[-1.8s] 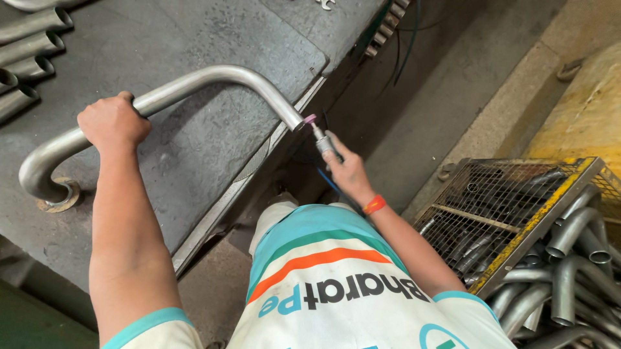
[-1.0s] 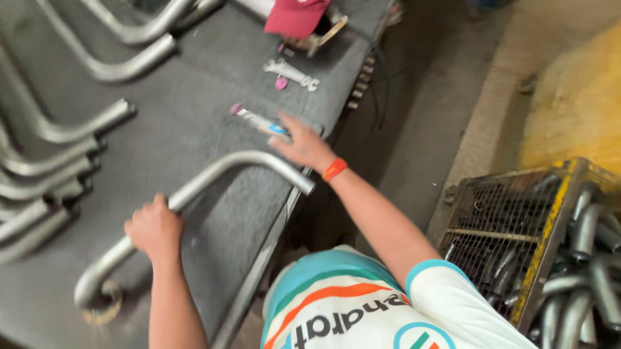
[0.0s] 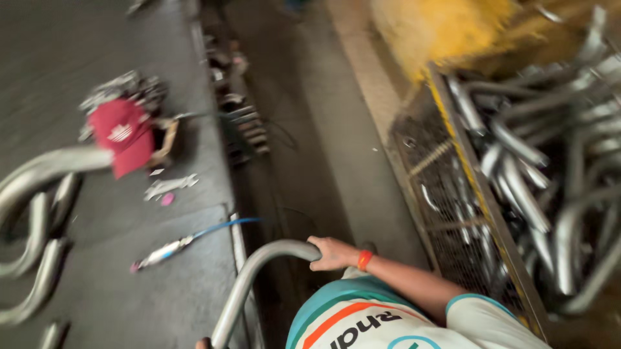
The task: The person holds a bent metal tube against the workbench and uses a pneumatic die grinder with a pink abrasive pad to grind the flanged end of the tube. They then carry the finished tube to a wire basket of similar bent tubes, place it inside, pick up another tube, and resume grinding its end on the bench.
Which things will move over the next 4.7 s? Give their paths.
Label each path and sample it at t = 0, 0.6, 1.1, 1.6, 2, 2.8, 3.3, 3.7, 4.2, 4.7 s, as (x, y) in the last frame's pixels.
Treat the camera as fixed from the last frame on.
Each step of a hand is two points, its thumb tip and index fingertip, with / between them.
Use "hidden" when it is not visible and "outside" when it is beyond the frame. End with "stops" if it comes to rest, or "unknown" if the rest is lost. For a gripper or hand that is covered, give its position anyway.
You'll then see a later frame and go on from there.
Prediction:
bent steel tube with flange: (231, 310) (397, 206) (577, 169) outside outside hidden hidden hidden hidden hidden
pneumatic die grinder with pink tip: (166, 252) (166, 252) (166, 252) (166, 252) (166, 252) (166, 252) (166, 252) (166, 252) (157, 246) (154, 248)
left hand: (216, 331)/(202, 327) (330, 217)/(335, 191) (576, 154)/(618, 136) (410, 197)/(419, 184) (357, 235)/(356, 225) (232, 283)/(222, 280) (163, 337)/(148, 337) outside (62, 324)/(41, 323) (82, 293)/(53, 292)
right hand: (312, 267)/(308, 248) (463, 276)/(456, 263) (519, 274)/(552, 282) (542, 203)/(569, 193) (523, 207)/(549, 196) (339, 188)/(339, 167) (209, 247)/(193, 224) (169, 255)/(151, 236) (167, 247)/(153, 232) (167, 247)/(147, 235)

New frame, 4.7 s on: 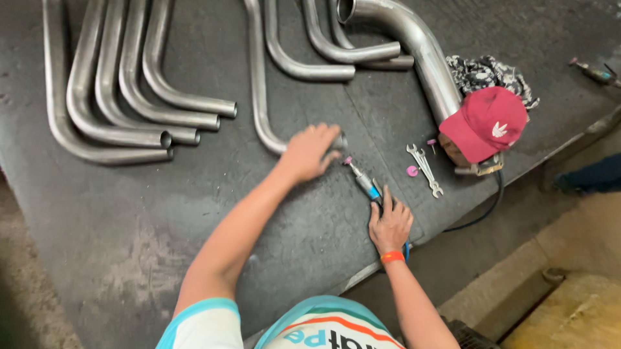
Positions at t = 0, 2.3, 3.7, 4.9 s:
pneumatic die grinder with pink tip: (367, 185) (443, 324) (449, 333) (399, 308)
bent steel tube with flange: (256, 63) (283, 185) (275, 205) (271, 193)
left hand: (337, 156)/(336, 130) (286, 191)/(285, 182) (264, 224)/(268, 223) (273, 207)/(276, 200)
right hand: (374, 204)/(388, 186) (446, 342)/(442, 332) (442, 345)/(454, 334) (400, 322)/(413, 298)

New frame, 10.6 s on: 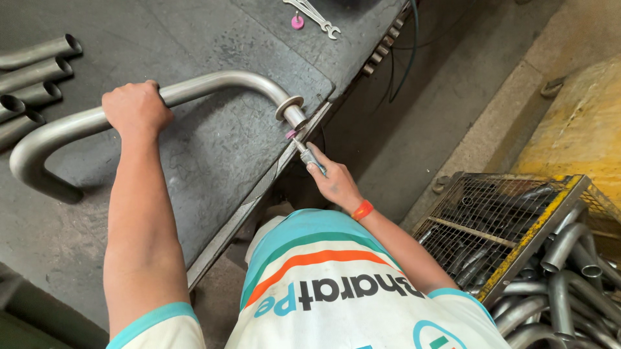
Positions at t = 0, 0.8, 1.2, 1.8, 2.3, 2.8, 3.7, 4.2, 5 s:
pneumatic die grinder with pink tip: (310, 158) (316, 148) (309, 157) (322, 154) (311, 132) (307, 135) (309, 133) (309, 134) (305, 128)
left hand: (156, 110)/(155, 100) (157, 111)/(154, 99) (157, 111)/(154, 99) (157, 110)/(153, 101) (154, 103)/(154, 98) (156, 108)/(155, 101) (157, 113)/(149, 102) (156, 103)/(154, 100) (146, 87)/(150, 91)
right hand: (310, 165)/(311, 141) (318, 158)/(320, 133) (312, 164)/(312, 142) (322, 163)/(325, 139) (308, 139)/(310, 135) (307, 137)/(309, 133) (305, 139)/(306, 139) (305, 137)/(310, 126) (300, 133)/(303, 131)

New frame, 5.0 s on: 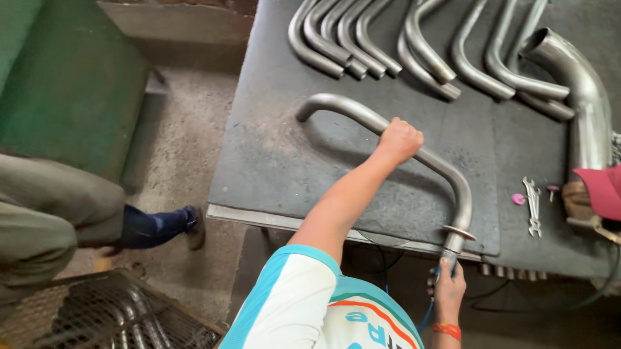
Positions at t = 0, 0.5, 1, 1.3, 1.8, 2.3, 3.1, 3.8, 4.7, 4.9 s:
left hand: (418, 138)/(414, 140) (414, 141)/(409, 144) (411, 140)/(405, 145) (410, 139)/(405, 145) (417, 139)/(413, 142) (403, 138)/(404, 137) (395, 138)/(396, 135) stops
right hand: (444, 257)/(442, 257) (441, 259)/(441, 258) (439, 257)/(440, 256) (439, 258)/(441, 256) (444, 260)/(446, 255) (446, 265)/(462, 262) (451, 261)/(454, 259) (451, 263)/(461, 261) (451, 260)/(453, 259) (453, 259)/(458, 257)

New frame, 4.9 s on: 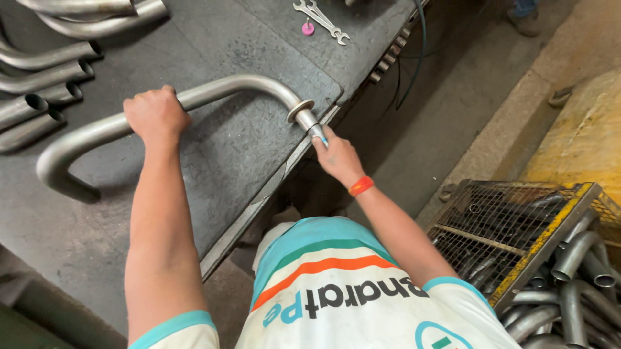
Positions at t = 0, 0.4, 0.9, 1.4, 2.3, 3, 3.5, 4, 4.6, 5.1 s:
right hand: (315, 137)/(320, 127) (323, 138)/(318, 140) (315, 148)/(325, 125) (323, 145)/(323, 137) (325, 146)/(323, 138) (326, 145)/(324, 139) (324, 148)/(324, 143) (323, 147)/(330, 134) (323, 142)/(322, 141) (323, 149)/(321, 142)

